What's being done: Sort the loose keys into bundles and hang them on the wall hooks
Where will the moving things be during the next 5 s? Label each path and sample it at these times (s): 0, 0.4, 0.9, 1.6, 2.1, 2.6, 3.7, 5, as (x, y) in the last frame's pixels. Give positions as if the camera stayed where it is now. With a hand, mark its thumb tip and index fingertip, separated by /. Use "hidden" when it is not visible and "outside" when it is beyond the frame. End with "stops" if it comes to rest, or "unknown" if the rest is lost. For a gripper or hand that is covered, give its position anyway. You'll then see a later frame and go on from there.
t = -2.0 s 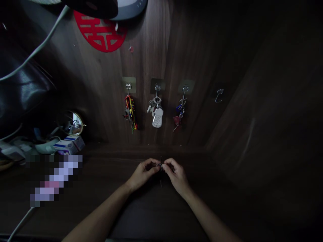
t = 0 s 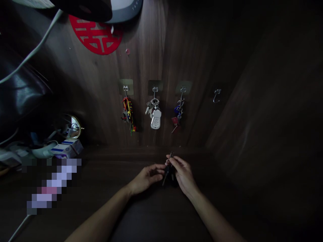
black-headed key bunch: (168, 169) (178, 163) (198, 147) (214, 115) (210, 118) stops
dark key bunch with blue fob: (173, 180) (173, 180) (173, 180) (173, 180) (173, 180) (173, 180) (169, 175) (163, 169)
left hand: (165, 178)/(167, 168) (156, 170)/(158, 166) (153, 166)/(155, 165) (153, 165)/(155, 165) (152, 165)/(154, 165) (153, 165)/(154, 165) (152, 167)/(154, 166) (155, 167)/(157, 162)
right hand: (171, 158)/(168, 155) (184, 152)/(182, 151) (200, 138)/(200, 136) (217, 103)/(219, 103) (212, 108)/(213, 109) (209, 124)/(207, 124) (167, 182)/(164, 168) (165, 163)/(162, 159)

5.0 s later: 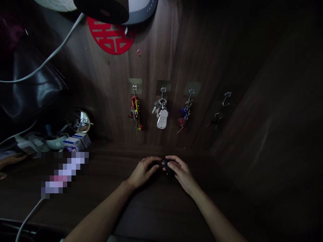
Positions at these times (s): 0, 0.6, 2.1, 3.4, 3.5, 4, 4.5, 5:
dark key bunch with blue fob: (168, 167) (161, 167) (160, 176) (212, 144) (220, 137) (233, 113) (223, 116) (223, 114)
left hand: (159, 166)/(162, 161) (156, 160)/(157, 163) (163, 166)/(162, 172) (157, 165)/(156, 166) stops
right hand: (169, 163)/(167, 158) (163, 171)/(161, 162) (164, 167)/(165, 169) (220, 140)/(220, 136) (227, 133)/(229, 129) (229, 105)/(234, 102) (220, 110)/(226, 107) (202, 120)/(207, 113)

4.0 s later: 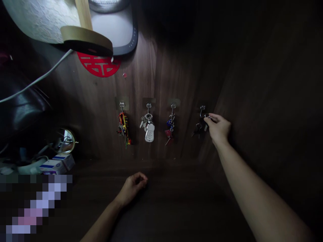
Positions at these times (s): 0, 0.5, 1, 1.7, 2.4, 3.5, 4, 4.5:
dark key bunch with blue fob: (207, 124) (201, 126) (199, 126) (199, 126) (199, 126) (199, 126) (199, 126) hidden
keyring with large silver tag: (150, 131) (150, 131) (150, 131) (150, 129) (155, 121) (187, 144) (206, 137) (204, 130)
right hand: (204, 117)/(207, 114) (198, 122)/(202, 118) (184, 131)/(187, 126) (144, 133)/(153, 125) (153, 124)/(153, 118) (186, 130)/(186, 134) (206, 121)/(206, 124) (204, 113)/(203, 114)

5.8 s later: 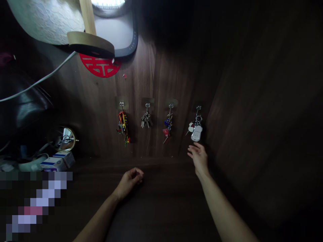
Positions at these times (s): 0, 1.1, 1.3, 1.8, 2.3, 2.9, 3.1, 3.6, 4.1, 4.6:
left hand: (145, 175)/(142, 176) (143, 172)/(141, 175) (143, 172)/(141, 176) (139, 170)/(139, 173) (136, 168)/(133, 183) (75, 159)/(89, 185) (78, 168)/(78, 194) (10, 214)/(50, 151) (14, 189)/(51, 148) (11, 183)/(44, 149)
right hand: (190, 146)/(193, 143) (163, 172)/(161, 174) (163, 173)/(161, 174) (162, 173)/(160, 175) (160, 172)/(160, 178) (170, 150)/(158, 171) (153, 156)/(149, 174) (138, 192)/(149, 145) (116, 180)/(135, 144) (97, 172)/(115, 146)

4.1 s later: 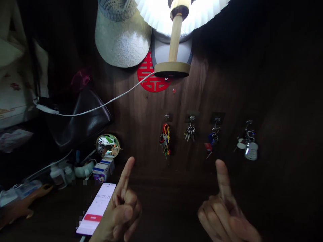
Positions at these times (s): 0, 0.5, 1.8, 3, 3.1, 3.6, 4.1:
key bunch with red and yellow cords: (166, 140) (166, 140) (162, 142) (128, 201) (137, 197) (129, 193) (129, 193)
left hand: (128, 207)/(128, 162) (110, 197)/(116, 161) (171, 133)/(169, 136) (145, 184)/(141, 180) (155, 178)/(150, 170) (205, 131)/(195, 129) (206, 133)/(201, 132)
right hand: (230, 212)/(214, 166) (194, 196)/(189, 164) (180, 135)/(172, 132) (203, 142)/(193, 135) (206, 140)/(198, 134) (204, 138)/(195, 132) (209, 128)/(197, 120)

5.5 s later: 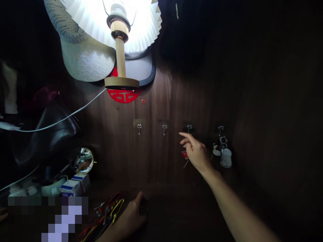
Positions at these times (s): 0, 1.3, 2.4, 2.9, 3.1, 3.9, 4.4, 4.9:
black-headed key bunch: hidden hidden hidden hidden hidden hidden (206, 200) (185, 217)
dark key bunch with blue fob: hidden hidden hidden (233, 146) (234, 145) (234, 146) (198, 195) hidden
keyring with large silver tag: (226, 156) (226, 156) (226, 156) (222, 156) (223, 157) (218, 150) (187, 208) (168, 237)
bunch of small silver keys: (143, 206) hidden (132, 217) stops
key bunch with blue and red tags: (186, 153) (202, 148) (180, 216) (180, 216) (180, 216) (180, 216) (180, 216) hidden
left hand: (143, 215)/(148, 200) (198, 144)/(195, 145) (195, 191)/(191, 171) (241, 153)/(229, 147) (243, 151)/(231, 145) (242, 145)/(235, 144) (208, 199)/(203, 194) (163, 214)/(162, 193)
right hand: (189, 143)/(179, 133) (207, 141)/(196, 131) (236, 145)/(233, 139) (241, 143)/(229, 143) (240, 140)/(229, 140) (236, 137)/(223, 130) (234, 142)/(225, 132) (188, 202)/(177, 197)

